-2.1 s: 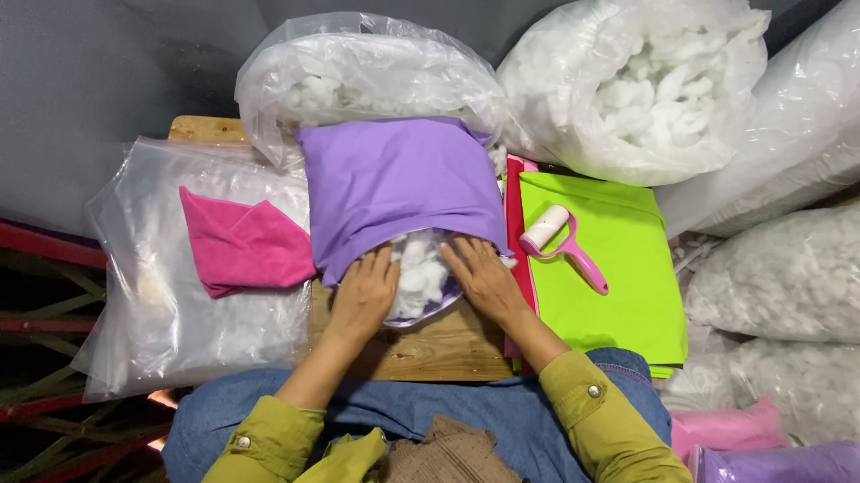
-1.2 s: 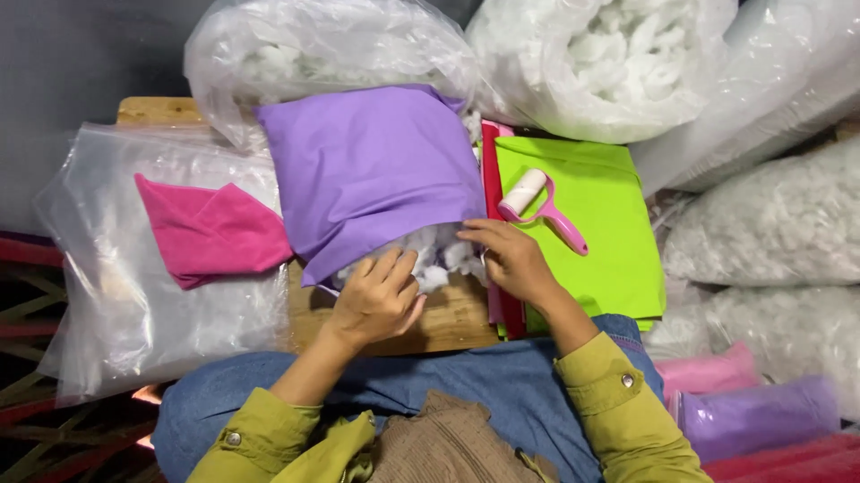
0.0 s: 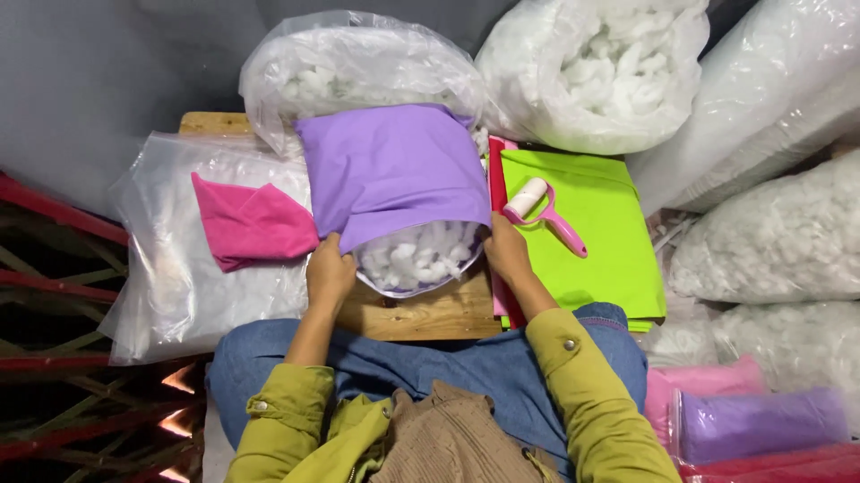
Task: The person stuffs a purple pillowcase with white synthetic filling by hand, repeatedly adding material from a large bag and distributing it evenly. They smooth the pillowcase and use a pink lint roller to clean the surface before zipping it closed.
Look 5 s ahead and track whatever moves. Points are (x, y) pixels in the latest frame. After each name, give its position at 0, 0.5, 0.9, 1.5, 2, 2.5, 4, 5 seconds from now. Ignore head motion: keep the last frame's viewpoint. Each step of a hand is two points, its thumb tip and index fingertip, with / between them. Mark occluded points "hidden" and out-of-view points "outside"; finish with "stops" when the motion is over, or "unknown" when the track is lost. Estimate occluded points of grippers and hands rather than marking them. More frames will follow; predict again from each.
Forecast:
purple pillowcase: (398, 181) (423, 213) (436, 179) (432, 205) (439, 201) (425, 160) (395, 212) (409, 216)
white synthetic filling: (414, 256) (417, 166) (402, 108) (415, 208) (419, 204) hidden hidden hidden
left hand: (344, 258)/(342, 247) (285, 149)/(303, 149) (270, 109)/(287, 50) (307, 246)/(322, 181) (307, 235)/(315, 158) (248, 220)/(263, 217) (457, 262)/(460, 265) (371, 208)/(323, 157)
right hand: (491, 242)/(487, 225) (573, 136)/(572, 124) (614, 83)/(614, 78) (577, 179)/(558, 165) (583, 193)/(572, 143) (588, 184)/(568, 179) (468, 279)/(471, 263) (464, 190)/(469, 160)

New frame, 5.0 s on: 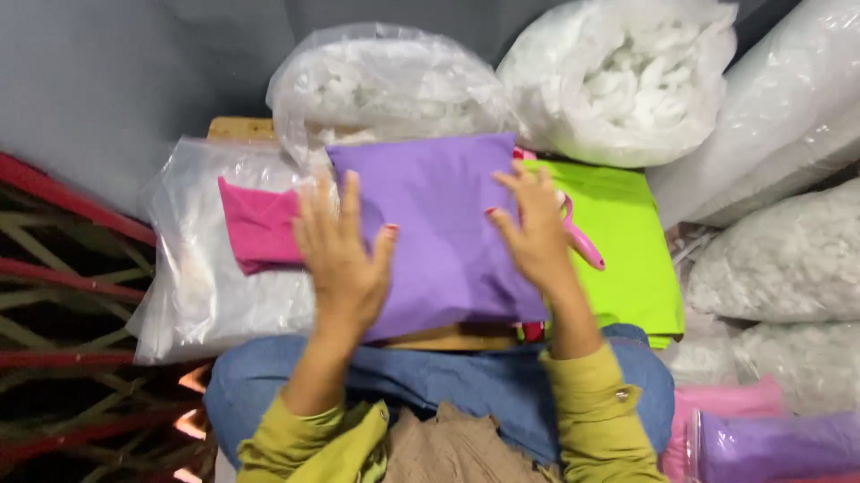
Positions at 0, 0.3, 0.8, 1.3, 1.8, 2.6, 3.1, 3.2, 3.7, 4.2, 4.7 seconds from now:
purple pillowcase: (433, 235) (431, 246) (433, 260) (428, 261) (429, 257) (456, 245) (445, 251) (434, 262) (431, 274) (432, 273) (431, 285)
left hand: (396, 226)/(352, 175) (418, 250)/(395, 230) (426, 205)/(400, 178) (421, 201)/(410, 180) (406, 257)/(387, 236) (378, 195)/(355, 163) (364, 260)/(361, 250) (371, 306)/(365, 288) (385, 289)/(361, 270) (423, 234)/(403, 206) (432, 215)/(422, 190)
right hand: (489, 210)/(495, 180) (450, 250)/(461, 228) (448, 201)/(460, 171) (432, 205)/(432, 184) (461, 252)/(467, 226) (560, 229)/(553, 215) (549, 274)/(538, 263) (524, 301)/(521, 281) (469, 291)/(482, 261) (455, 222)/(465, 199) (438, 214)/(438, 195)

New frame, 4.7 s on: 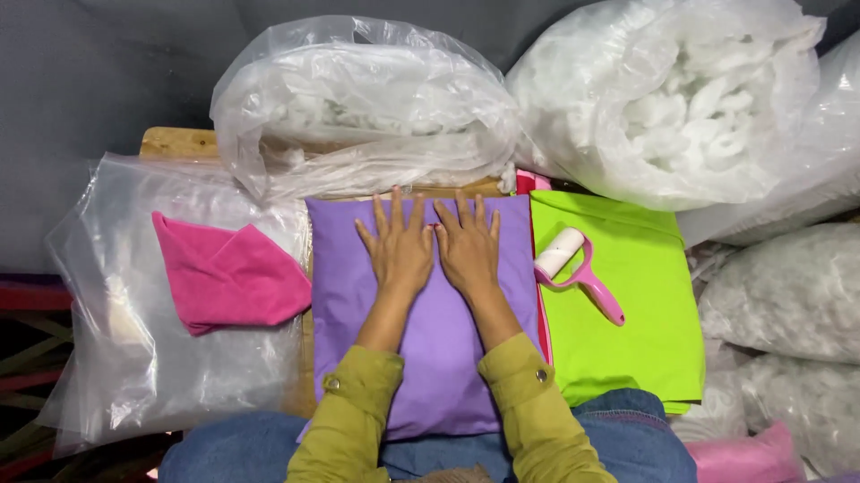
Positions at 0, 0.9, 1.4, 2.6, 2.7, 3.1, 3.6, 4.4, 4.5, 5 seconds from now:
purple pillowcase: (425, 311) (429, 304) (431, 296) (420, 307) (430, 300) (438, 314) (434, 292) (421, 271) (421, 285) (419, 293)
left hand: (429, 230)/(418, 197) (404, 284)/(386, 254) (426, 318)/(399, 282) (430, 229)/(405, 193) (411, 225)/(386, 196) (396, 224)/(382, 221) (430, 279)/(426, 251) (372, 330)/(355, 297) (404, 332)/(389, 295) (422, 279)/(405, 247)
right hand: (437, 227)/(437, 203) (466, 290)/(474, 256) (468, 318)/(487, 283) (435, 235)/(446, 202) (455, 229)/(473, 199) (481, 244)/(487, 234) (445, 280)/(461, 246) (495, 335)/(513, 300) (473, 337)/(489, 297) (425, 288)/(435, 250)

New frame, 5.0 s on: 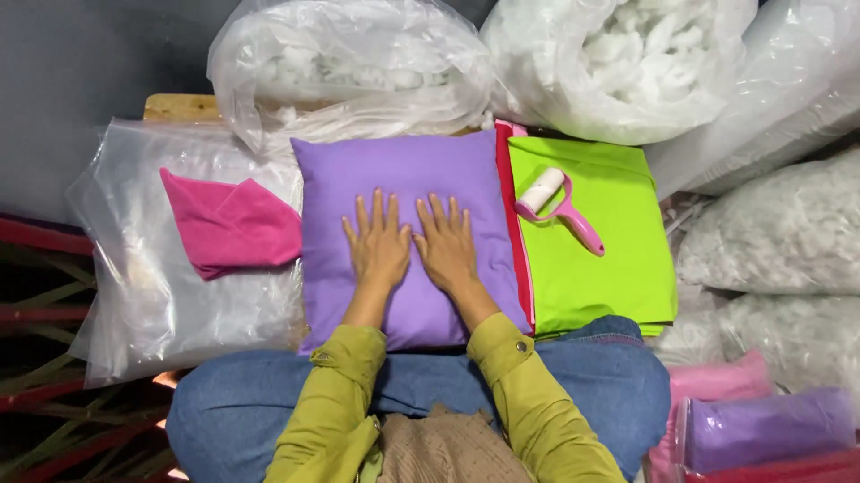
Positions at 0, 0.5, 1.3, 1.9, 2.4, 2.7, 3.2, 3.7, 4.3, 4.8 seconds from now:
purple pillowcase: (407, 241) (404, 237) (415, 210) (409, 221) (403, 218) (405, 230) (406, 220) (405, 218) (402, 222) (406, 229)
pink lint roller: (562, 208) (562, 208) (483, 252) (502, 259) (464, 231) (472, 186) (473, 130) (525, 215) (465, 280) (511, 194)
left hand: (409, 228)/(392, 199) (379, 176)/(360, 149) (384, 248)/(365, 220) (407, 241)/(385, 209) (388, 224)/(368, 196) (397, 196)/(374, 163) (378, 158)/(360, 135) (383, 228)/(356, 202) (397, 260)/(376, 228) (372, 208)/(349, 182)
right hand: (413, 237)/(420, 200) (447, 178)/(457, 152) (500, 266)/(495, 240) (520, 278)/(518, 252) (483, 245)/(475, 225) (497, 210)/(489, 185) (491, 149)/(485, 129) (544, 230)/(535, 212) (489, 283)/(474, 269) (538, 206)/(529, 188)

